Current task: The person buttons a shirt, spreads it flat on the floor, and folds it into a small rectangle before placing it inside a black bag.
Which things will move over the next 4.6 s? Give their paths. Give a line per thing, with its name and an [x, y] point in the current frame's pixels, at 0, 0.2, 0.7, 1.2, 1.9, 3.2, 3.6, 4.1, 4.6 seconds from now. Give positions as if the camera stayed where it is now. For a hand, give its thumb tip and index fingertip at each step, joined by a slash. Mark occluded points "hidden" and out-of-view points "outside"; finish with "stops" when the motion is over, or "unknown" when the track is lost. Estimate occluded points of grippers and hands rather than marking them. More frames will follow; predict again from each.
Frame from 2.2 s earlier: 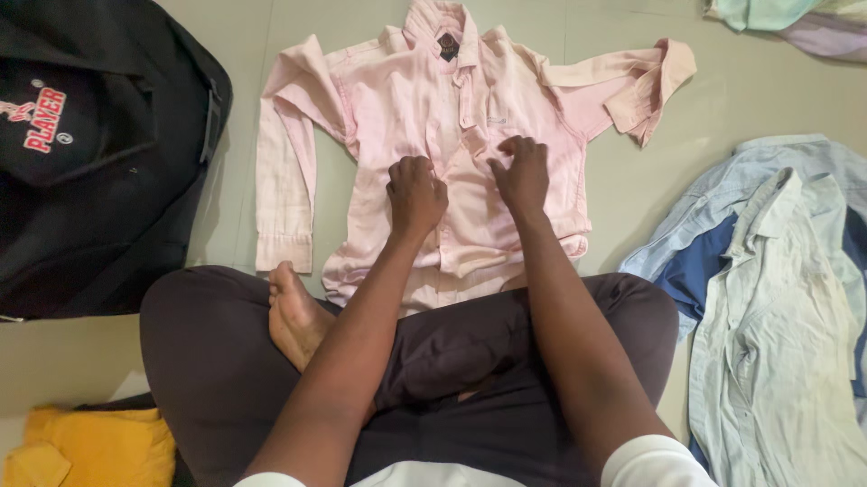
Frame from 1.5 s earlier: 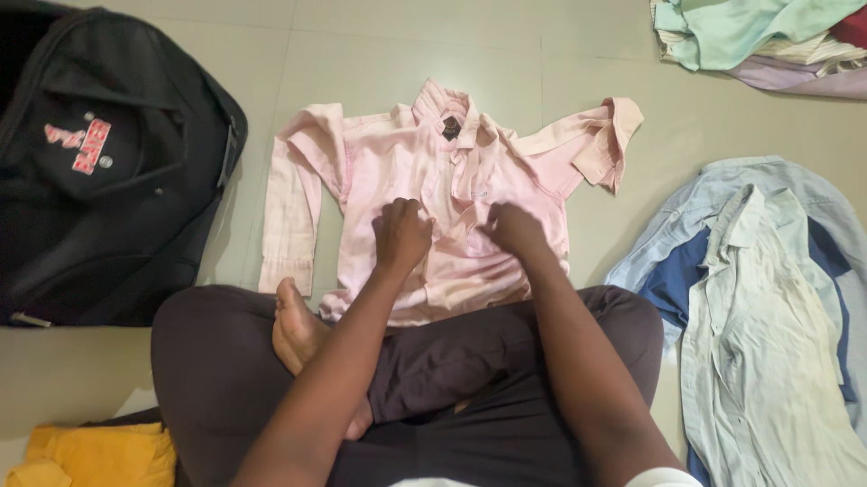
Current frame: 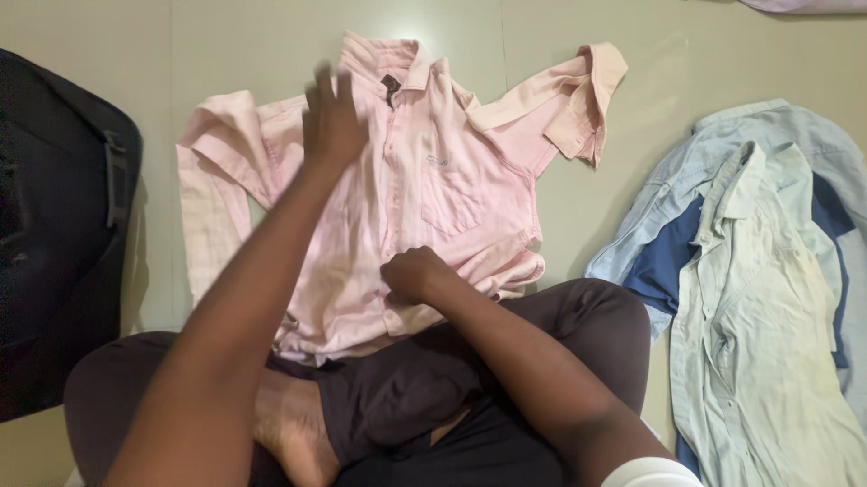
pink long-sleeved shirt: [406, 210] [401, 208] [387, 203] [393, 199] stops
left hand: [363, 120]/[342, 69] [371, 236]/[353, 179] [362, 213]/[351, 202] [371, 200]/[370, 196] [375, 201]/[369, 195] [382, 195]/[375, 192] [385, 194]/[382, 191] stops
right hand: [390, 302]/[398, 284] [394, 296]/[402, 280] [396, 253]/[409, 243] [380, 212]/[392, 194] [398, 198]/[400, 192] [393, 194]/[391, 192] [391, 191]/[392, 178] stops

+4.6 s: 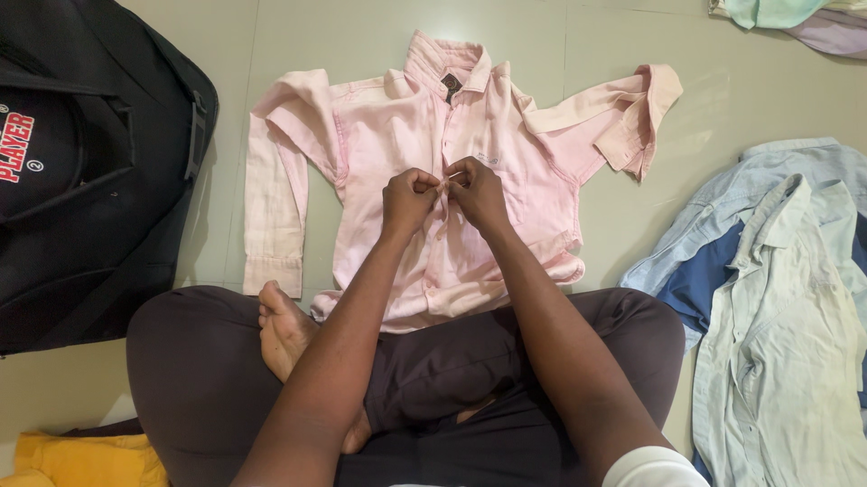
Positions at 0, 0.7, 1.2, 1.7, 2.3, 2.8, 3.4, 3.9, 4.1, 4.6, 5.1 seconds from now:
pink long-sleeved shirt: [447, 193] [447, 193] [447, 191] [445, 192] [451, 192] [454, 196] [447, 228] stops
left hand: [441, 187]/[437, 185] [440, 187]/[436, 187] [435, 182]/[436, 185] [432, 183]/[425, 177] [445, 202]/[429, 181] [448, 222]/[431, 194] [425, 224]/[387, 184] [445, 232]/[399, 181] [450, 248]/[401, 193] [444, 194]/[441, 189] [434, 197]/[436, 188]
right hand: [449, 184]/[448, 174] [446, 187]/[448, 175] [443, 190]/[447, 178] [444, 188]/[444, 181] [464, 180]/[476, 156] [465, 187]/[491, 149] [540, 172]/[558, 156] [479, 207]/[508, 161] [483, 223]/[515, 177] [454, 195]/[459, 182] [461, 191]/[461, 184]

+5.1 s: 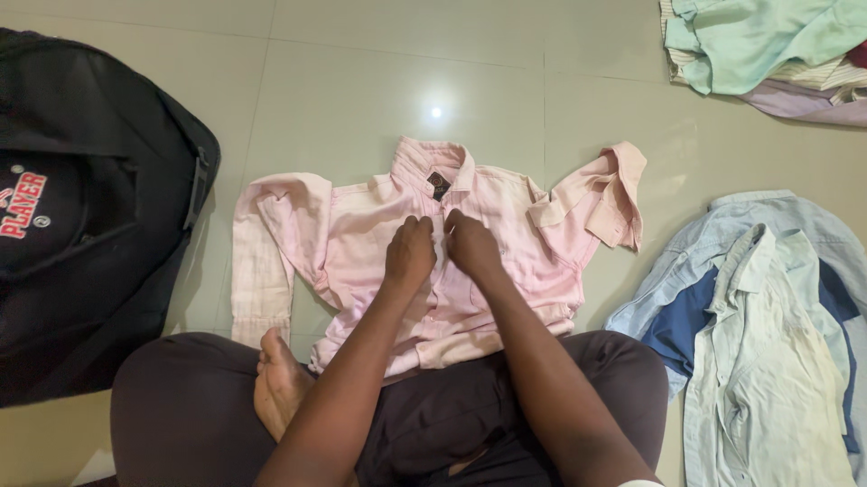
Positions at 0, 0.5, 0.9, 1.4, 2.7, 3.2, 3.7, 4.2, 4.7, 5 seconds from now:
left hand: [426, 239]/[428, 231] [435, 242]/[431, 236] [430, 240]/[427, 231] [432, 235]/[430, 233] [436, 228]/[434, 222] [436, 229]/[436, 225] [437, 226]/[433, 225] [435, 222]/[435, 223] [431, 224]/[425, 219] [429, 230]/[425, 219]

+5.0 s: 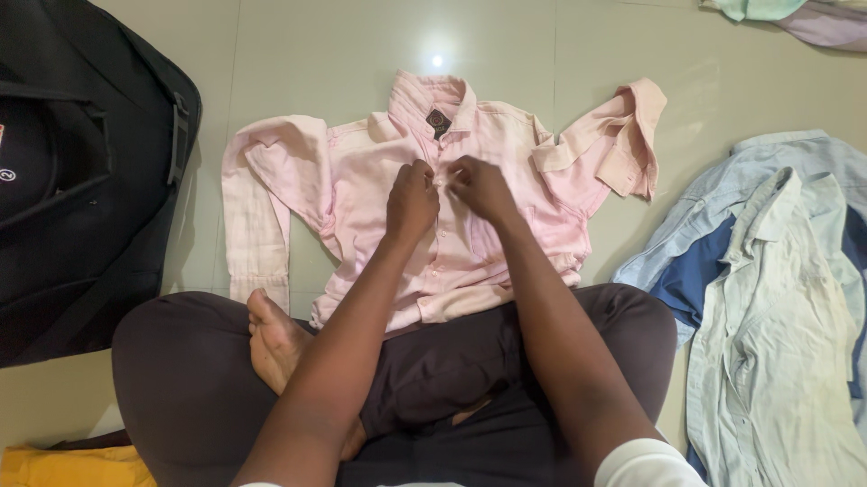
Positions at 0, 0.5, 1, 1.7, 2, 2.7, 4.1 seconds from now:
pink long-sleeved shirt: [444, 214] [433, 209] [360, 199] [377, 180] [378, 195] [364, 193] [435, 109]
left hand: [432, 188]/[428, 176] [411, 203]/[388, 167] [338, 137]/[302, 108] [339, 147]/[310, 121] [265, 227]/[264, 185] [208, 195]/[173, 173] [407, 222]/[403, 195]
right hand: [453, 184]/[454, 172] [566, 202]/[567, 186] [442, 251]/[422, 215] [486, 222]/[503, 206] [417, 274]/[417, 241] [443, 295]/[441, 271] [611, 132]/[616, 128]

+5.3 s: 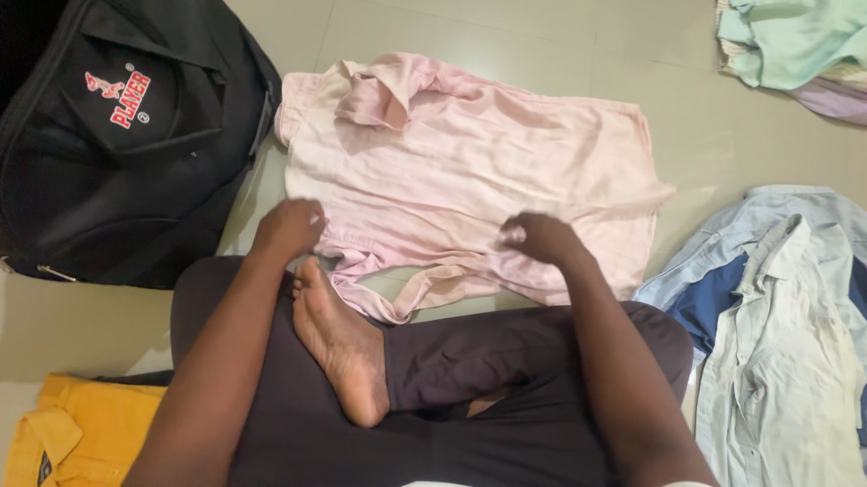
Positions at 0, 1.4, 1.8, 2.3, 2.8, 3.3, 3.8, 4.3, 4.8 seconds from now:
pink long-sleeved shirt: [467, 183] [463, 161] [465, 165] [479, 155] [477, 155] [483, 145] [471, 123] [475, 135] [480, 139]
left hand: [326, 221]/[320, 217] [364, 116]/[337, 95] [376, 55]/[353, 51] [371, 118]/[353, 85] [363, 104]/[338, 77] [407, 81]/[395, 73] unknown
right hand: [507, 251]/[508, 238] [598, 183]/[611, 173] [605, 179]/[617, 171] [646, 172]/[665, 172] [644, 153]/[648, 150] [600, 140]/[607, 120] [501, 197]/[483, 158] [530, 154]/[547, 117] [594, 120]/[611, 97]

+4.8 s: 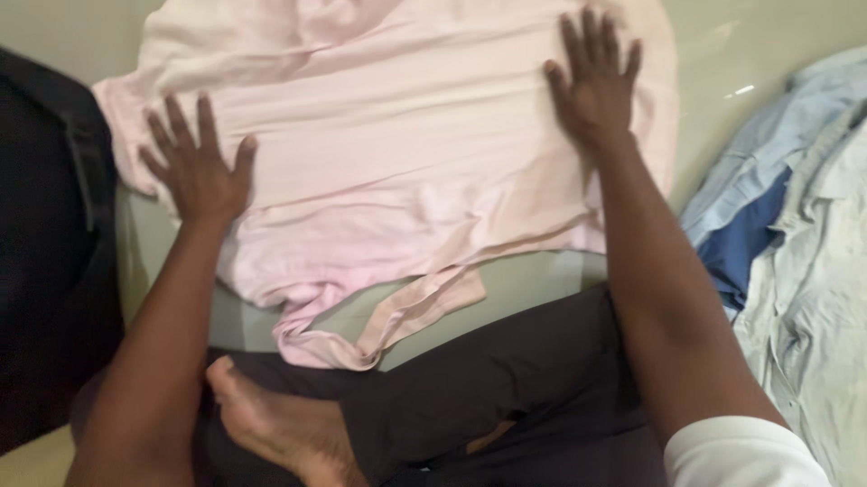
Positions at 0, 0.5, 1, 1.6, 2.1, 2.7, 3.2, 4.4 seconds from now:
pink long-sleeved shirt: [400, 129] [394, 129] [406, 122] [391, 135] [413, 143] [401, 139] [397, 146] [392, 113]
left hand: [254, 142]/[201, 99] [251, 136]/[199, 93] [237, 226]/[229, 224] [287, 283]/[287, 270] [281, 282]/[278, 255] [276, 259]/[275, 248] [253, 275]/[266, 246] [227, 154]/[215, 150]
right hand: [550, 65]/[570, 20] [508, 174]/[514, 125] [541, 211]/[549, 205] [572, 231]/[573, 229] [554, 254]/[549, 235] [562, 231]/[560, 221] [566, 229]/[573, 215] [546, 160]/[540, 134]

